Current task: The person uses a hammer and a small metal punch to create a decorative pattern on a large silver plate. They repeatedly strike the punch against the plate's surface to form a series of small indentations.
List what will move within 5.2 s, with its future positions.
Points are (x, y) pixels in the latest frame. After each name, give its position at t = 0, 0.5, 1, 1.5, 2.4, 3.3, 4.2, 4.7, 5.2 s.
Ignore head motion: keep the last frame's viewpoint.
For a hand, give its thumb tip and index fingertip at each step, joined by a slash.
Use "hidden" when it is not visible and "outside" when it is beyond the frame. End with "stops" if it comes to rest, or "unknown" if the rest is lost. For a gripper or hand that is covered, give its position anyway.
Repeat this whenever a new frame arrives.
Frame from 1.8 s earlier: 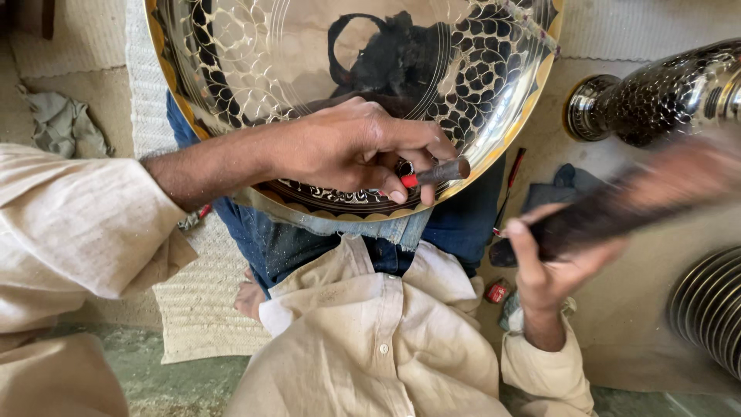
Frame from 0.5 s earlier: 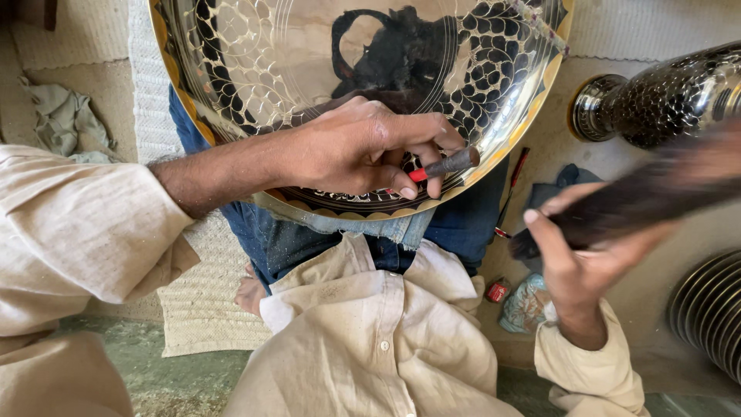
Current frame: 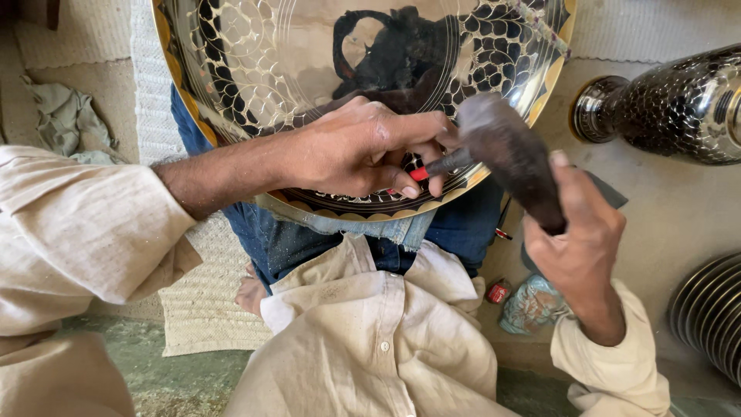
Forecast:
metal punch with red band: (441, 166) (446, 166) (440, 169) (443, 171) (435, 135) (425, 117) stops
dark wooden mallet stick: (515, 160) (612, 140) (516, 166) (608, 156) (625, 119) (557, 78) (555, 75) (523, 89) (576, 63)
left hand: (422, 188)/(465, 141) (414, 182)/(460, 144) (412, 187)/(464, 142) (416, 196)/(467, 154) (423, 170)/(455, 106) (417, 151)/(437, 88) (417, 153)/(437, 92) (418, 155)/(443, 86) (412, 151)/(438, 88)
right hand: (526, 211)/(590, 148) (524, 210)/(606, 145) (528, 209)/(597, 148) (528, 209)/(606, 151) (532, 185)/(593, 144) (562, 165)/(618, 77) (557, 164)/(555, 72) (552, 167)/(575, 62) (556, 164)/(566, 76)

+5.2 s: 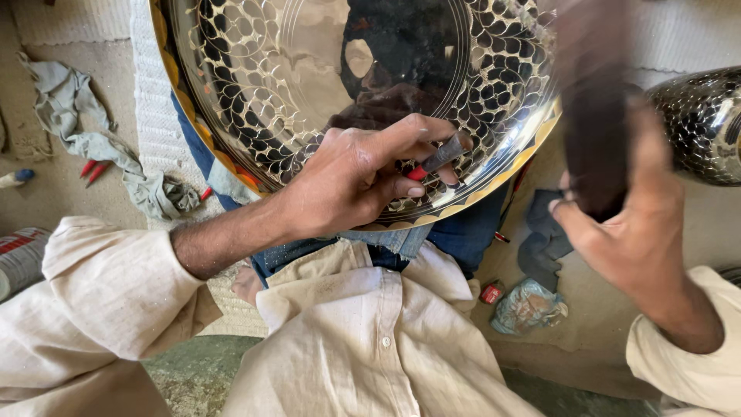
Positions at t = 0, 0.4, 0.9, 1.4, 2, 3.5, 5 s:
metal punch with red band: (437, 159) (434, 158) (406, 142) (415, 147) (392, 136) (401, 137) (445, 202)
dark wooden mallet stick: (594, 104) (587, 105) (518, 110) (498, 107) (681, 73) (560, 51) (592, 232)
left hand: (417, 183)/(449, 128) (417, 186)/(450, 133) (407, 177)/(404, 114) (408, 180)/(414, 120) (405, 172)/(390, 112) (403, 168)/(398, 110) (421, 231)/(468, 181)
right hand: (561, 200)/(582, 120) (560, 199)/(580, 114) (573, 167)/(584, 90) (571, 170)/(575, 72) (574, 139)/outside (570, 150)/(562, 29) (499, 251)/(567, 228)

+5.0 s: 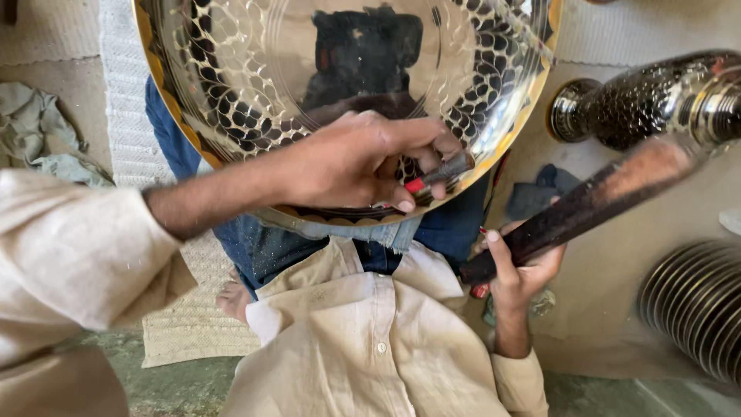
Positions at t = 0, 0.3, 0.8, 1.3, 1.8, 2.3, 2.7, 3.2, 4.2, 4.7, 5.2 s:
metal punch with red band: (438, 175) (435, 204) (436, 207) (437, 212) (443, 201) (443, 197) (443, 198) (443, 196) (447, 169) (437, 191) (438, 178)
dark wooden mallet stick: (579, 208) (612, 262) (627, 351) (526, 233) (640, 263) (603, 205) (593, 200) (573, 199) (549, 196) (589, 192) (531, 171)
left hand: (415, 207)/(460, 152) (403, 226)/(469, 197) (400, 235)/(467, 205) (401, 232)/(468, 209) (407, 228)/(473, 190) (409, 223)/(475, 184) (410, 225)/(473, 184) (413, 224)/(473, 188) (433, 195)/(479, 157) (410, 217)/(465, 172) (416, 205)/(465, 156)
right hand: (490, 235)/(554, 208) (510, 269)/(588, 257) (571, 319)/(692, 357) (520, 273)/(563, 251) (544, 267)/(657, 252) (531, 253)/(579, 215) (531, 249)/(586, 207) (530, 244)/(611, 191) (498, 244)/(564, 196) (500, 228)/(564, 200) (530, 231)/(579, 183)

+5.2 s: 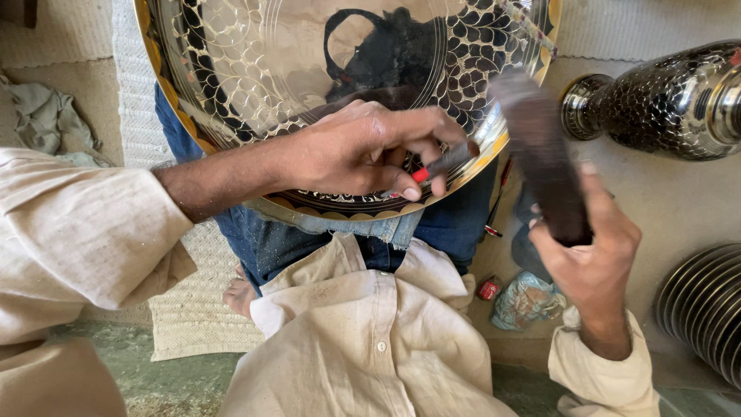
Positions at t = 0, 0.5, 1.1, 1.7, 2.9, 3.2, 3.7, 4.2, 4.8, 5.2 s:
metal punch with red band: (443, 164) (447, 159) (445, 164) (445, 166) (445, 161) (443, 158) (445, 141) (445, 142) stops
dark wooden mallet stick: (542, 159) (626, 119) (619, 113) (598, 118) (560, 136) (640, 188) (560, 104) (586, 96) (614, 104) (621, 95)
left hand: (421, 194)/(470, 140) (424, 189)/(468, 135) (422, 194)/(468, 138) (421, 194)/(466, 142) (425, 186)/(467, 132) (416, 186)/(450, 138) (432, 176)/(467, 115) (429, 176)/(463, 112) stops
right hand: (542, 222)/(594, 167) (527, 206)/(589, 138) (535, 203)/(599, 121) (534, 201)/(590, 134) (491, 195)/(569, 154) (549, 191)/(695, 150) (542, 189)/(611, 111) (537, 187)/(598, 103) (538, 184)/(615, 88) (546, 184)/(631, 85)

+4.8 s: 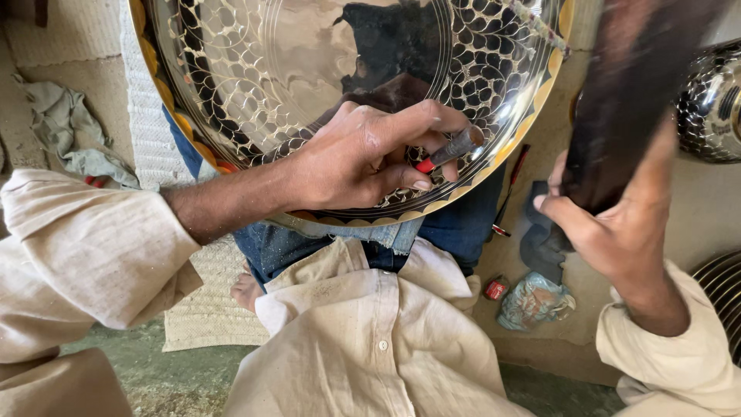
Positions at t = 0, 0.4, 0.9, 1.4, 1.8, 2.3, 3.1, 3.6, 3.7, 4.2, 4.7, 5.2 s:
metal punch with red band: (447, 153) (447, 154) (443, 152) (436, 141) (437, 142) (439, 131) (441, 136) (442, 139) (444, 139) (435, 135) (430, 128) (430, 123)
dark wooden mallet stick: (625, 107) (633, 99) (515, 125) (661, 167) (506, 111) (618, 80) (609, 81) (519, 106) (613, 81) (519, 109) (672, 94) (640, 75)
left hand: (429, 190)/(459, 124) (429, 188)/(460, 121) (430, 180)/(461, 124) (412, 172)/(449, 119) (417, 177)/(445, 116) (424, 169)/(447, 103) (423, 169)/(445, 104) (422, 164)/(449, 108) (421, 164)/(451, 108) (424, 159)/(446, 109) (420, 160)/(437, 100) (423, 158)/(439, 92)
right hand: (544, 189)/(626, 91) (551, 189)/(644, 87) (548, 193)/(568, 116) (573, 174)/(640, 118) (558, 173)/(565, 99) (544, 158)/(610, 65) (549, 167)/(610, 65) (557, 158)/(597, 73) (551, 168)/(620, 74) (552, 176)/(569, 96) (562, 154)/(640, 81) (552, 144)/(658, 42)

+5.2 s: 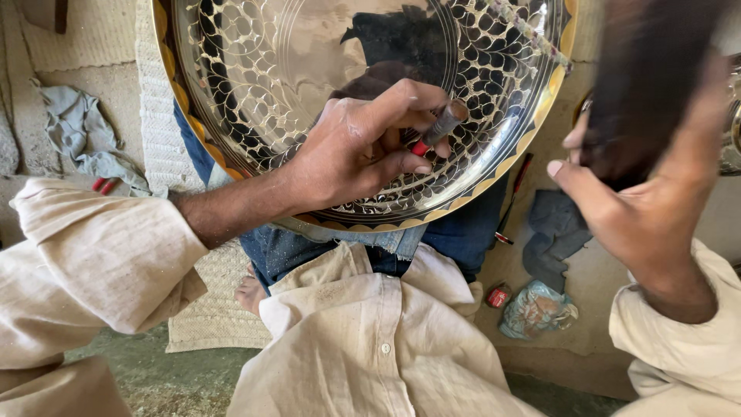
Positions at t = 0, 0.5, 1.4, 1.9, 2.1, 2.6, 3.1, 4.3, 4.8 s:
metal punch with red band: (438, 130) (440, 127) (441, 131) (439, 133) (438, 136) (432, 90) (429, 128) (433, 136) (434, 133)
dark wooden mallet stick: (646, 87) (605, 75) (523, 97) (637, 78) (584, 90) (626, 211) (661, 171) (555, 105) (639, 97)
left hand: (430, 164)/(448, 100) (419, 157)/(440, 106) (412, 153)/(443, 99) (415, 157)/(446, 108) (413, 157)/(446, 110) (422, 131)/(433, 72) (411, 162)/(442, 109) stops
right hand: (558, 153)/(664, 55) (564, 147)/(624, 61) (568, 153)/(613, 76) (565, 158)/(632, 74) (570, 166)/(617, 89) (498, 212)/(569, 193) (542, 219)/(619, 195) (551, 175)/(617, 113) (549, 174)/(635, 104)

